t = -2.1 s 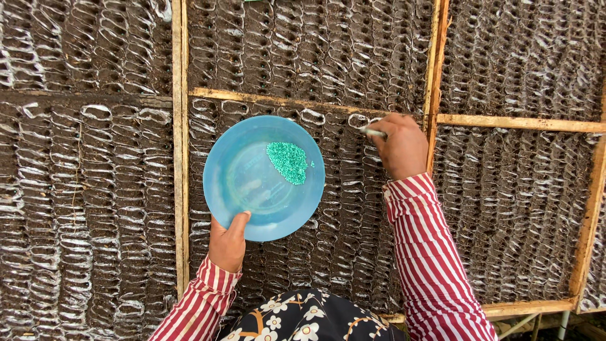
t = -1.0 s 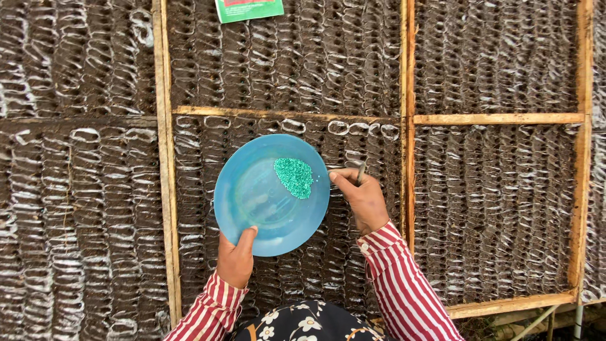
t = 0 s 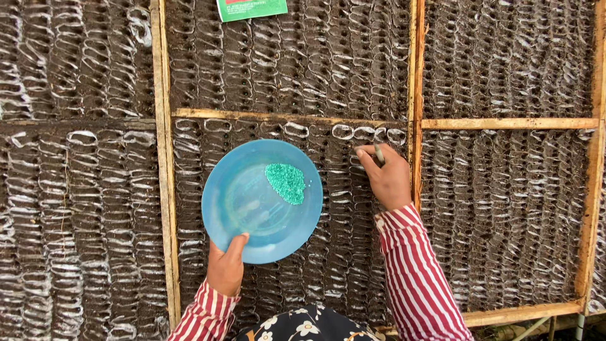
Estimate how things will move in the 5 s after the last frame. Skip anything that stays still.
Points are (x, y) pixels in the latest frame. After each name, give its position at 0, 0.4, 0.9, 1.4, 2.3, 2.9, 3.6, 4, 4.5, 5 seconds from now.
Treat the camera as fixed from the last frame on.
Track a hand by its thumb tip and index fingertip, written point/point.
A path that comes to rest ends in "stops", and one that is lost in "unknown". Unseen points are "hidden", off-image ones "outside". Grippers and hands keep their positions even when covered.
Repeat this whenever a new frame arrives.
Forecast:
blue plastic plate with green seeds: (262, 201) (237, 215) (233, 228) (246, 214) (282, 227) (263, 226) (271, 222) (277, 225) (277, 230) (273, 229)
small wooden stick: (379, 153) (389, 156) (379, 160) (366, 166) (361, 204) (368, 171) (364, 194) (348, 205) (357, 218) (372, 209)
left hand: (244, 233)/(231, 208) (222, 256)/(223, 249) (221, 250)/(198, 254) (235, 229)/(217, 226) (258, 253)/(250, 227) (244, 257)/(236, 237) (250, 253)/(243, 231) (255, 259)/(258, 253) (253, 262)/(249, 240) (252, 258)/(243, 230)
right hand: (360, 152)/(358, 149) (367, 153)/(363, 150) (360, 155)/(358, 151) (353, 159)/(349, 153) (337, 207)/(334, 206) (350, 167)/(350, 164) (343, 195)/(339, 187) (324, 210)/(324, 203) (331, 221)/(328, 218) (350, 207)/(345, 212)

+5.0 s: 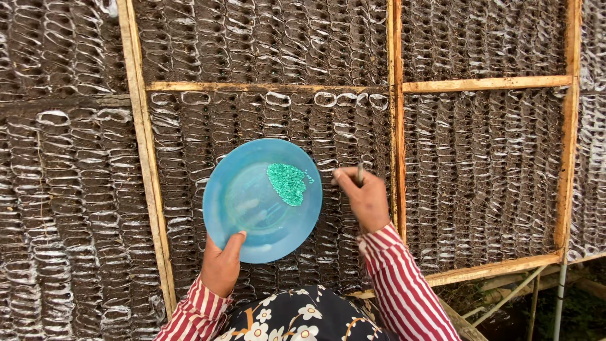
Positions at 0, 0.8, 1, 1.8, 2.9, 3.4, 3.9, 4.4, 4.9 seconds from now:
blue plastic plate with green seeds: (262, 201) (252, 197) (251, 198) (257, 201) (250, 206) (249, 206) (250, 206) (258, 210) (266, 216)
small wooden stick: (360, 174) (357, 148) (358, 150) (356, 160) (363, 158) (360, 165) (353, 172) (358, 179) (345, 190)
left hand: (242, 230)/(232, 204) (233, 230)/(220, 203) (233, 231)/(218, 205) (236, 234)/(229, 212) (231, 238)/(221, 213) (229, 239)/(223, 220) (230, 238)/(224, 222) (236, 242)/(231, 225) (242, 247)/(238, 221)
right hand: (338, 174)/(333, 180) (342, 148)/(340, 148) (343, 150)/(341, 150) (340, 159)/(337, 154) (344, 158)/(343, 156) (346, 165)/(344, 162) (344, 172)/(342, 163) (337, 179)/(334, 175) (316, 198)/(315, 197)

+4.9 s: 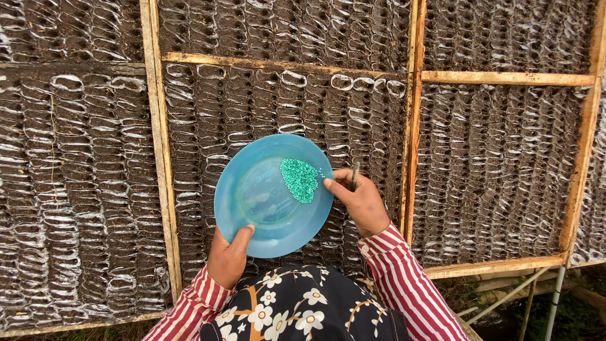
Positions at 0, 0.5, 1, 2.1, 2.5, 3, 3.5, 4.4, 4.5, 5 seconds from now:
blue plastic plate with green seeds: (274, 196) (265, 195) (265, 195) (267, 201) (266, 201) (269, 203) (278, 210) (265, 210) (264, 209) (270, 213)
small wooden stick: (355, 175) (367, 173) (358, 181) (372, 183) (364, 187) (363, 194) (360, 192) (358, 200) (361, 201) (366, 203)
left hand: (249, 225)/(246, 200) (242, 224)/(239, 203) (243, 225)/(239, 207) (243, 229)/(242, 206) (244, 229)/(241, 216) (245, 232)/(243, 218) (250, 238)/(251, 221) (239, 238)/(237, 217) (240, 239)/(237, 218) (246, 243)/(244, 223)
right hand: (325, 182)/(324, 181) (353, 170)/(353, 166) (352, 181)/(350, 170) (355, 181)/(354, 176) (356, 185)/(353, 180) (352, 192)/(348, 186) (329, 193)/(328, 189) (353, 201)/(349, 195) (355, 201)/(352, 195) (348, 200)/(345, 193)

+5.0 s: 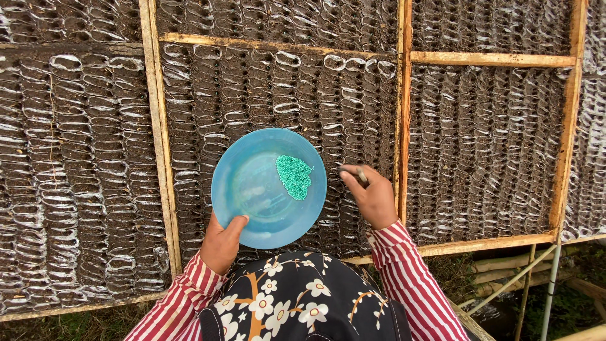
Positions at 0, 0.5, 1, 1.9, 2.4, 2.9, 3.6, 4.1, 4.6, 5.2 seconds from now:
blue plastic plate with green seeds: (269, 189) (274, 194) (264, 192) (269, 197) (274, 200) (274, 198) (256, 194) (242, 196) (226, 204) (241, 200)
small wooden stick: (362, 177) (362, 169) (353, 187) (357, 186) (349, 183) (357, 190) (368, 199) (374, 196) (373, 203) (360, 208)
left hand: (246, 217)/(244, 199) (247, 220)/(247, 201) (239, 220)/(236, 202) (245, 224)/(244, 208) (247, 226)/(246, 208) (247, 226)/(246, 208) (231, 227)/(228, 207) (207, 240)/(216, 230) (188, 256)/(206, 239) (215, 241)/(222, 230)
right hand: (344, 175)/(341, 169) (335, 172)/(334, 169) (349, 190)/(346, 184) (338, 189)/(331, 182) (321, 185)/(320, 182) (334, 193)/(330, 189) (347, 201)/(348, 198) (357, 196)/(355, 195) (358, 198)/(356, 196) (350, 206)/(347, 203)

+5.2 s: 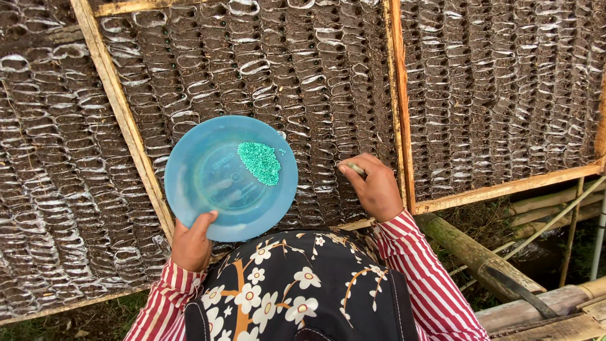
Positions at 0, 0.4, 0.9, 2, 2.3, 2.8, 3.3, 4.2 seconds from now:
blue plastic plate with green seeds: (231, 178) (239, 179) (254, 183) (239, 171) (238, 173) (237, 174) (252, 180) (243, 178)
small wooden stick: (355, 169) (354, 175) (335, 158) (359, 179) (361, 187) (351, 194) (351, 178) (356, 201)
left hand: (211, 223)/(216, 211) (222, 214)/(216, 196) (228, 215)/(226, 195) (216, 213)/(207, 195) (216, 211)/(204, 191) (215, 213)/(203, 194) (228, 215)/(220, 194) (220, 214)/(212, 193)
right hand: (343, 168)/(340, 165) (341, 171)/(336, 166) (305, 165)/(309, 161) (340, 179)/(337, 174) (343, 187)/(342, 182) (345, 196)/(340, 191) (328, 179)/(324, 170) (341, 201)/(339, 198)

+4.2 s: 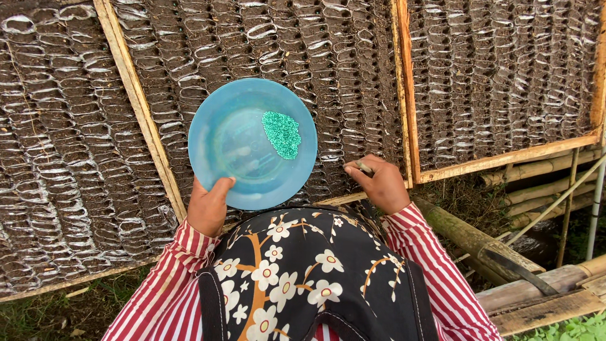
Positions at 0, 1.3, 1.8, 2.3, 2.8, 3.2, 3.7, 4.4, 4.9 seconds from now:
blue plastic plate with green seeds: (253, 144) (276, 163) (274, 161) (273, 159) (272, 160) (242, 155) (243, 159) (255, 165) (284, 171)
small wooden stick: (364, 168) (344, 144) (356, 153) (360, 150) (367, 149) (372, 176) (360, 184) (372, 184) (367, 166)
left hand: (230, 179)/(222, 158) (253, 198)/(246, 174) (252, 197)/(243, 174) (251, 196)/(244, 173) (250, 197)/(243, 175) (219, 199)/(212, 180) (222, 202)/(211, 179) (233, 207)/(225, 184) (260, 206)/(255, 184)
right hand: (349, 168)/(347, 165) (324, 152)/(338, 131) (327, 161)/(327, 154) (338, 157)/(333, 156) (337, 155)/(336, 153) (356, 181)/(355, 178) (354, 187)/(351, 182) (361, 182)/(355, 180) (335, 175)/(337, 168)

